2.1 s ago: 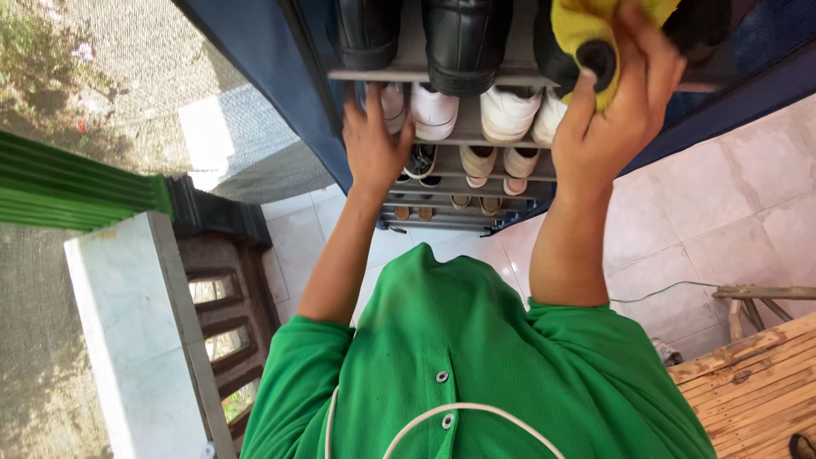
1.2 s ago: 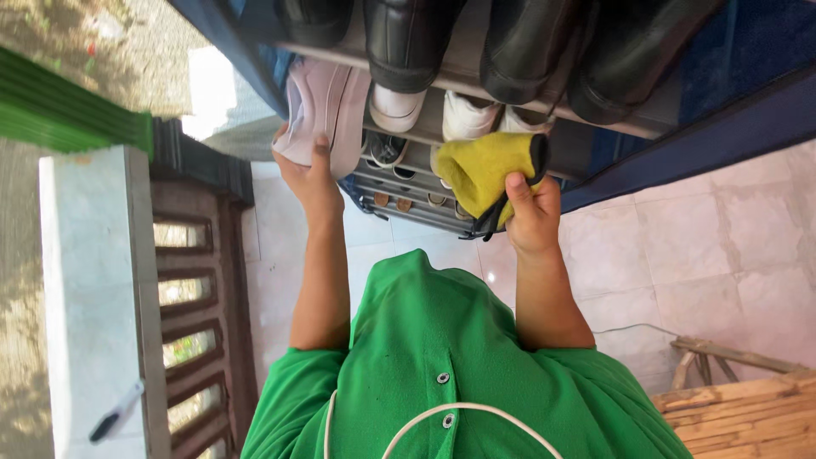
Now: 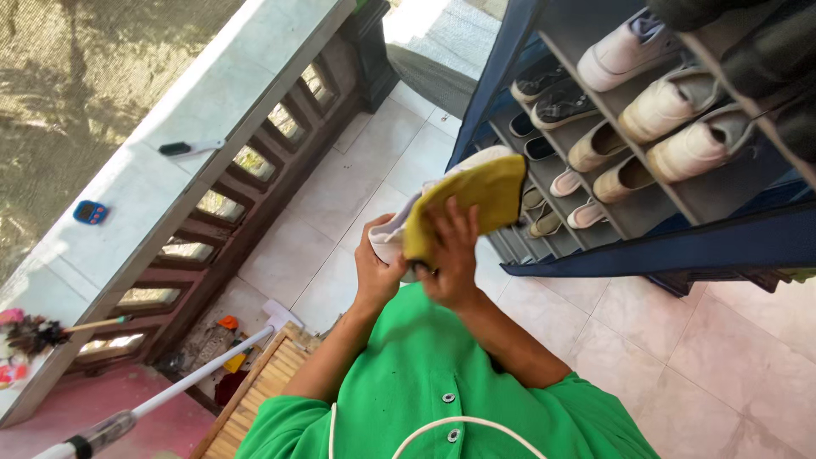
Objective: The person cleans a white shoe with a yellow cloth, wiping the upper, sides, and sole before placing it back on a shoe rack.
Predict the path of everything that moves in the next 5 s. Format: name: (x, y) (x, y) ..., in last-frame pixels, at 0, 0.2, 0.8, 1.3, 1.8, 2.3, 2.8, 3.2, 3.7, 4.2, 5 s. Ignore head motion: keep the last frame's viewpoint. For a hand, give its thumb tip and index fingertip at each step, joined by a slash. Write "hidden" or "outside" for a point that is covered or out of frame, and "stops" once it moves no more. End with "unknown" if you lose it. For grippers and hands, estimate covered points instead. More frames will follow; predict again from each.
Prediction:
white sneaker with star logo: (411, 222) (394, 238) (361, 245) (407, 232) (435, 239) (494, 217) (528, 219) (528, 218) (550, 200) (496, 215) (480, 204)
yellow cloth with dark trim: (467, 204) (439, 215) (390, 241) (459, 207) (469, 221) (492, 269) (571, 222) (560, 235) (583, 230) (576, 248) (531, 247)
left hand: (407, 250)/(391, 217) (372, 271)/(359, 237) (334, 288)/(322, 253) (377, 281)/(358, 245) (422, 287)/(393, 254) (475, 280)/(440, 248) (510, 280)/(471, 241) (510, 278)/(472, 240) (541, 281)/(529, 257) (468, 252)/(492, 234) (488, 262)/(461, 214)
right hand: (426, 247)/(444, 203) (422, 234)/(427, 208) (384, 246)/(378, 238) (456, 215)/(459, 197) (465, 234)/(468, 211) (498, 264)/(502, 245) (549, 240)/(568, 221) (559, 242)/(572, 223) (558, 248)/(570, 215) (552, 256)/(563, 238) (510, 297)/(508, 274)

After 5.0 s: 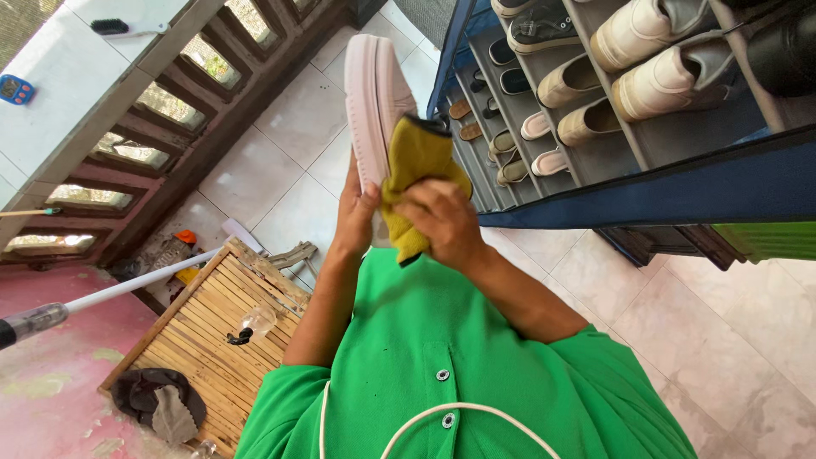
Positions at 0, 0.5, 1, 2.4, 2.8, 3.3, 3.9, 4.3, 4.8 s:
white sneaker with star logo: (377, 128) (398, 151) (417, 161) (319, 128) (247, 132) (288, 125) (192, 116) (113, 121) (84, 108)
yellow cloth with dark trim: (421, 179) (427, 127) (454, 113) (451, 138) (361, 167) (409, 172) (318, 173) (331, 140) (227, 135)
left hand: (372, 187)/(364, 139) (403, 211)/(374, 154) (415, 224)/(386, 160) (312, 178)/(306, 137) (253, 177)/(239, 142) (285, 171)/(279, 130) (183, 162)/(197, 124) (124, 170)/(125, 131) (109, 158)/(109, 130)
right hand: (395, 228)/(391, 202) (406, 164)/(426, 97) (435, 110)/(445, 54) (468, 148)/(469, 109) (358, 225)/(339, 197) (403, 194)/(400, 158) (313, 197)/(313, 156) (367, 131)/(354, 103) (212, 212)/(189, 175)

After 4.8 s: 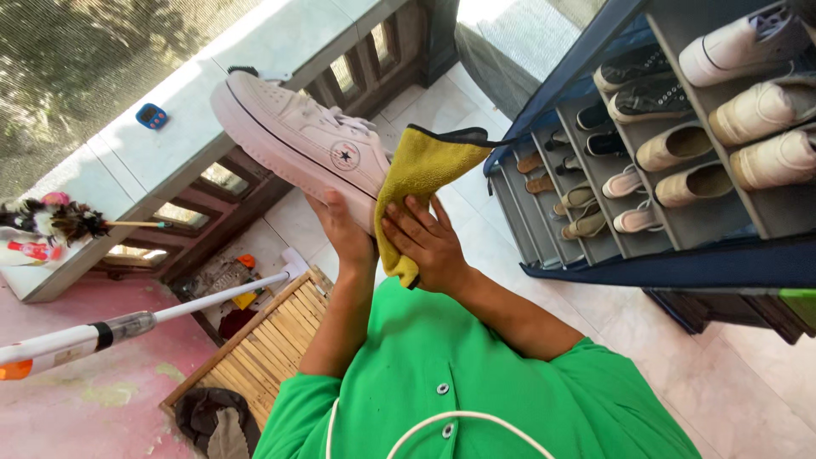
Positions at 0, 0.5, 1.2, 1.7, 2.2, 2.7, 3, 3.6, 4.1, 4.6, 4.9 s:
white sneaker with star logo: (306, 147) (285, 148) (394, 131) (438, 129) (427, 129) (405, 141) (388, 137) (352, 127) (338, 148) (296, 144) (311, 156)
yellow cloth with dark trim: (423, 185) (402, 177) (466, 180) (494, 166) (485, 166) (465, 174) (452, 177) (423, 151) (479, 166) (403, 163) (446, 146)
left hand: (327, 197)/(309, 166) (308, 200)/(293, 168) (355, 190)/(386, 153) (460, 286)/(451, 291) (447, 302)/(439, 306) (431, 215)/(423, 216) (367, 191)/(403, 162) (370, 188)/(361, 158) (338, 192)/(317, 157) (319, 204)/(305, 164) (289, 193)/(312, 147)
right hand: (390, 254)/(383, 218) (367, 242)/(360, 205) (447, 187)/(461, 163) (479, 168)/(491, 155) (468, 170)/(481, 153) (448, 183)/(461, 163) (434, 189)/(444, 168) (403, 218)/(401, 182) (497, 162)/(491, 147) (389, 225)/(384, 201) (445, 201)/(436, 182)

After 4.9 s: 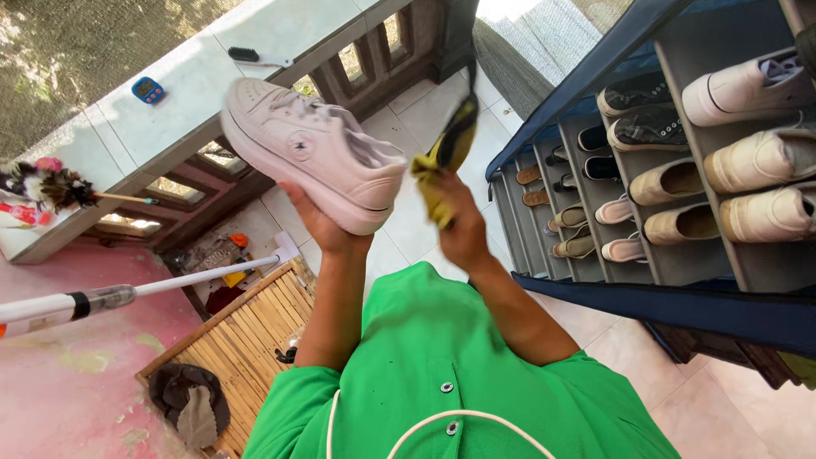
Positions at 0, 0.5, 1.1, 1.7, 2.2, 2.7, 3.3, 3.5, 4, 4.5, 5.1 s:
white sneaker with star logo: (312, 153) (330, 140) (412, 141) (392, 146) (398, 185) (402, 174) (425, 187) (402, 184) (418, 202) (407, 201) (406, 193)
yellow cloth with dark trim: (446, 156) (442, 194) (498, 169) (439, 183) (452, 131) (448, 146) (473, 127) (465, 128) (490, 119) (460, 96) (475, 87)
left hand: (287, 188)/(314, 144) (342, 199)/(341, 155) (387, 182)/(419, 151) (362, 193)/(365, 136) (377, 235)/(364, 168) (390, 229)/(359, 153) (410, 248)/(378, 158) (403, 244)/(371, 158) (415, 253)/(388, 163) (401, 256)/(368, 173) (406, 252)/(368, 168)
right hand: (441, 209)/(433, 190) (445, 199)/(435, 177) (519, 187)/(498, 152) (410, 243)/(413, 207) (422, 168)/(428, 134) (435, 158)/(443, 125) (466, 142)/(461, 101) (437, 172)/(421, 145) (433, 177)/(418, 142) (426, 170)/(407, 156) (439, 169)/(407, 137)

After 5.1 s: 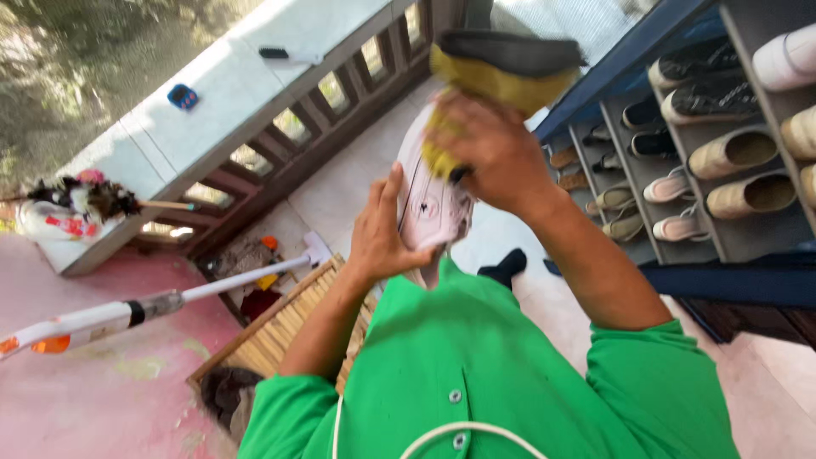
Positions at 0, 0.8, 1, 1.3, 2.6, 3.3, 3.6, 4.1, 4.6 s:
white sneaker with star logo: (431, 194) (466, 184) (447, 161) (479, 172) (528, 188) (497, 187) (397, 190) (410, 186) (457, 194)
yellow cloth with dark trim: (500, 82) (512, 144) (495, 172) (544, 156) (620, 203) (580, 226) (500, 241) (481, 194) (542, 180)
left hand: (432, 254)/(391, 170) (464, 249)/(425, 167) (461, 232)/(404, 158) (488, 242)/(433, 170) (549, 245)/(475, 190) (522, 244)/(449, 190) (422, 247)/(361, 205) (424, 238)/(374, 189) (462, 246)/(414, 191)
right hand: (465, 167)/(431, 137) (490, 164)/(503, 117) (486, 193)/(481, 156) (519, 168)/(527, 122) (604, 218)/(593, 191) (555, 241)/(553, 192) (502, 252)/(483, 236) (459, 242)/(451, 200) (547, 163)/(546, 156)

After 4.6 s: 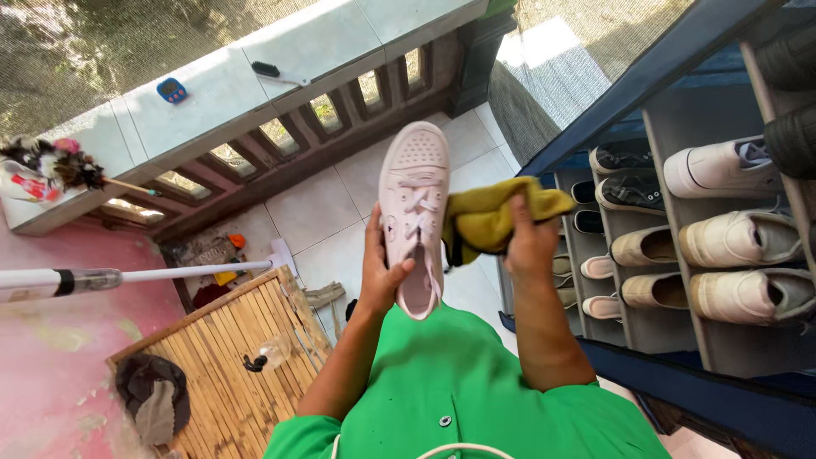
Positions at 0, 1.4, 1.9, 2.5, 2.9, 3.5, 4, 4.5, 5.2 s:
white sneaker with star logo: (414, 214) (422, 198) (430, 197) (442, 211) (399, 182) (311, 193) (281, 202) (315, 210) (304, 207)
yellow cloth with dark trim: (497, 214) (498, 227) (491, 212) (547, 197) (457, 230) (368, 230) (406, 204) (368, 184) (368, 173)
left hand: (407, 263)/(378, 204) (424, 243)/(382, 194) (431, 249)/(391, 188) (435, 264)/(401, 197) (402, 237)/(368, 181) (320, 247)/(287, 196) (276, 253)/(253, 201) (311, 273)/(285, 203) (293, 268)/(276, 193)
right hand: (503, 199)/(505, 193) (504, 216)/(477, 194) (474, 249)/(468, 208) (597, 183)/(572, 172) (442, 263)/(437, 230) (352, 252)/(348, 210) (435, 210)/(433, 193) (346, 211)/(358, 173) (335, 217)/(352, 177)

